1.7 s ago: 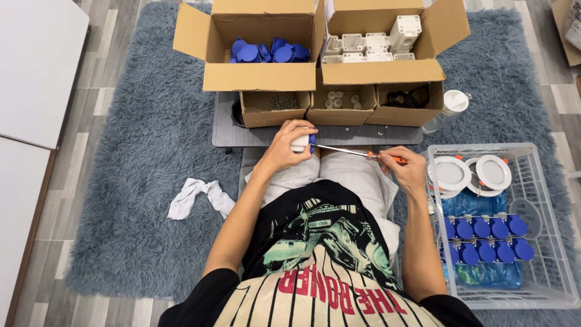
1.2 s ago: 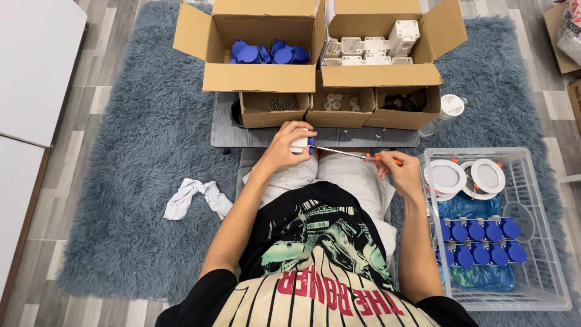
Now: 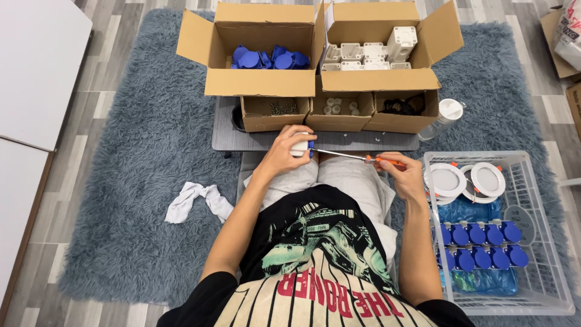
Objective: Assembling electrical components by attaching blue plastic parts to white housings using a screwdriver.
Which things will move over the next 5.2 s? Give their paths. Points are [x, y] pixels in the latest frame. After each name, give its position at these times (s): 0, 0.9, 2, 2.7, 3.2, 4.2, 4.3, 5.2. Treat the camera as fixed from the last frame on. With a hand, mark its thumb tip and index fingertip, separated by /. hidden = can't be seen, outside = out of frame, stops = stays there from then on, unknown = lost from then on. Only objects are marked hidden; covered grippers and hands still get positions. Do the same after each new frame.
orange-handled screwdriver: [361, 158] [361, 158] [363, 158] [365, 157] [367, 156] [378, 148] [378, 146] [359, 151]
white plastic housing: [300, 147] [299, 146] [299, 147] [299, 147] [299, 145] [305, 148] [328, 164] [328, 164]
blue plastic socket cover: [311, 148] [311, 147] [311, 147] [312, 150] [313, 146] [317, 147] [324, 176] [324, 176]
left hand: [310, 153]/[315, 138] [311, 153]/[316, 138] [310, 152]/[316, 138] [311, 143]/[314, 143] [285, 117]/[285, 118] [310, 161]/[298, 136] [289, 157]/[276, 138] [267, 134]/[267, 129]
right hand: [380, 161]/[381, 155] [387, 154]/[380, 155] [384, 158]/[380, 152] [393, 157]/[387, 155] [399, 157]/[393, 152] [406, 157]/[405, 149] [408, 155]/[405, 148] [392, 158]/[385, 151]

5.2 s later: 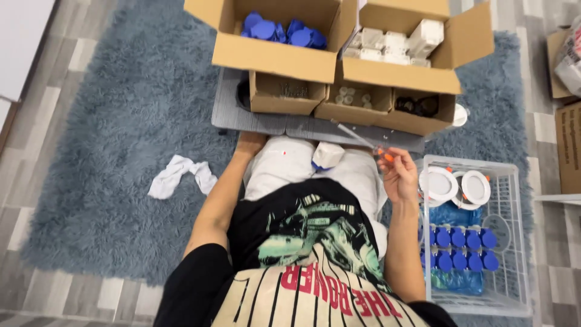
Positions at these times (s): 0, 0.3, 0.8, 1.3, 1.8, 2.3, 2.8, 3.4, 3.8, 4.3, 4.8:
orange-handled screwdriver: [367, 144] [361, 139] [371, 128] [385, 119] [411, 129] [427, 145] [415, 155] [428, 157] [389, 165] [407, 160] [418, 159]
left hand: [275, 113]/[274, 107] [272, 106]/[270, 101] [257, 82]/[255, 80] [265, 100]/[262, 102] [256, 155]/[255, 151] [245, 158]/[243, 147] [266, 135]/[268, 124] [274, 139]/[273, 135] [275, 157]/[276, 152] [248, 159]/[252, 155] [285, 92]/[288, 89]
right hand: [399, 156]/[393, 148] [395, 149]/[388, 140] [403, 132]/[397, 125] [411, 119]/[403, 113] [423, 131]/[417, 125] [440, 156]/[420, 145] [429, 168]/[413, 156] [438, 175]/[421, 162] [401, 167]/[392, 157] [424, 162]/[415, 154] [438, 171]/[432, 159]

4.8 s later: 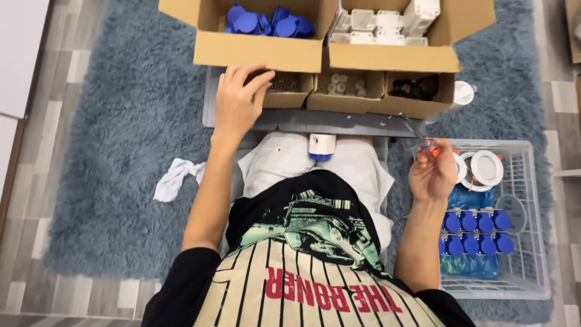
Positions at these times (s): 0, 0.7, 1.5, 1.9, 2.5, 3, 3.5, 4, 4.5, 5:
orange-handled screwdriver: [423, 142] [403, 139] [406, 136] [379, 143] [363, 141] [356, 141] [353, 140] [348, 141] stops
white plastic housing: [322, 144] [326, 142] [321, 146] [290, 128] [290, 117] stops
blue plastic socket cover: [320, 156] [325, 154] [319, 161] [292, 143] [301, 127] [300, 119] stops
left hand: [271, 81]/[274, 77] [319, 145]/[330, 136] [313, 164]/[322, 136] [296, 151]/[291, 113] [304, 133]/[295, 110] [306, 130]/[296, 118] [304, 129]/[307, 122] [304, 128]/[308, 121] [300, 127]/[308, 121] [298, 130]/[308, 123]
right hand: [446, 153]/[439, 141] [435, 153]/[427, 142] [436, 150]/[428, 140] [418, 151]/[414, 143] [397, 149]/[394, 142] [388, 146]/[385, 140] [384, 146]/[380, 140] [380, 141]/[373, 138] [369, 146]/[368, 138] [370, 141]/[365, 137]

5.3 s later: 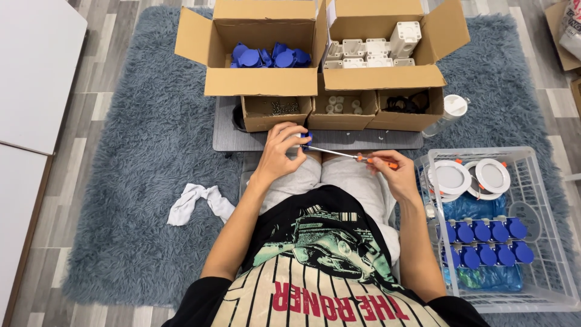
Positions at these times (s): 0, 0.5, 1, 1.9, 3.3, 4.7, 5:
right hand: [373, 159]/[373, 151] [371, 158]/[374, 150] [373, 161]/[375, 152] [378, 155]/[375, 151] [380, 152]/[375, 149] [388, 151]/[382, 150] [390, 151]/[384, 150]

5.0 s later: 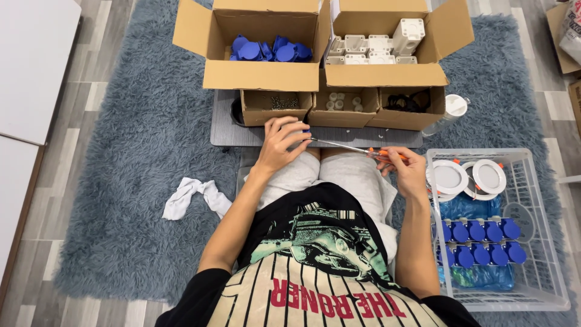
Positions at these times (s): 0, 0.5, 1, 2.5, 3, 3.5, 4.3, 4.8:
orange-handled screwdriver: [362, 150] [372, 146] [378, 140] [364, 154] [363, 154] [359, 157] stops
left hand: [309, 139]/[311, 136] [297, 122]/[297, 123] [299, 140]/[295, 128] [311, 147]/[311, 138] [311, 146]/[312, 139] [309, 147]/[313, 140] stops
right hand: [390, 149]/[384, 148] [407, 148]/[398, 145] [413, 152]/[406, 142] [399, 153]/[394, 148] [386, 158]/[385, 150] [385, 154]/[381, 150] [380, 154]/[376, 150] [380, 154]/[376, 152]

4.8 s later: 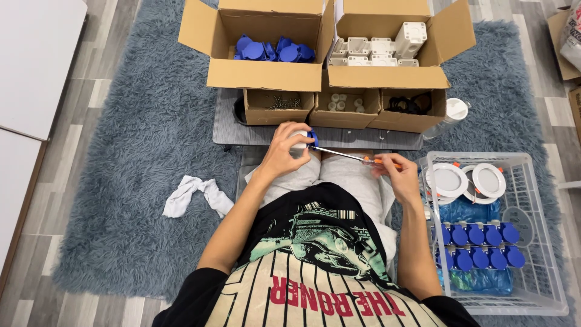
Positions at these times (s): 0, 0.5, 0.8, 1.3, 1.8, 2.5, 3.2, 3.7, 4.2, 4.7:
orange-handled screwdriver: [359, 158] [361, 160] [364, 158] [356, 171] [336, 180] [325, 184] [325, 183] [332, 185] stops
blue plastic socket cover: [312, 140] [312, 141] [313, 136] [311, 141] [311, 141] [311, 139] [308, 135] [322, 169] [323, 173] [308, 164]
black rubber gasket: hidden hidden hidden hidden hidden hidden hidden [332, 169] [332, 173] [346, 160]
left hand: [307, 151]/[313, 142] [312, 149]/[313, 141] [316, 146]/[318, 144] [296, 114]/[291, 110] [286, 99]/[278, 99] [303, 158]/[316, 137] [312, 152]/[319, 132] [330, 186]/[329, 169] [333, 191]/[327, 174] [319, 177]/[307, 164]
right hand: [380, 157]/[376, 154] [386, 158]/[382, 156] [387, 157]/[382, 155] [379, 165]/[375, 162] [354, 186]/[352, 177] [339, 191]/[338, 181] [340, 190]/[338, 181] [341, 164]/[339, 152] [337, 162]/[331, 159] [364, 145]/[357, 147]

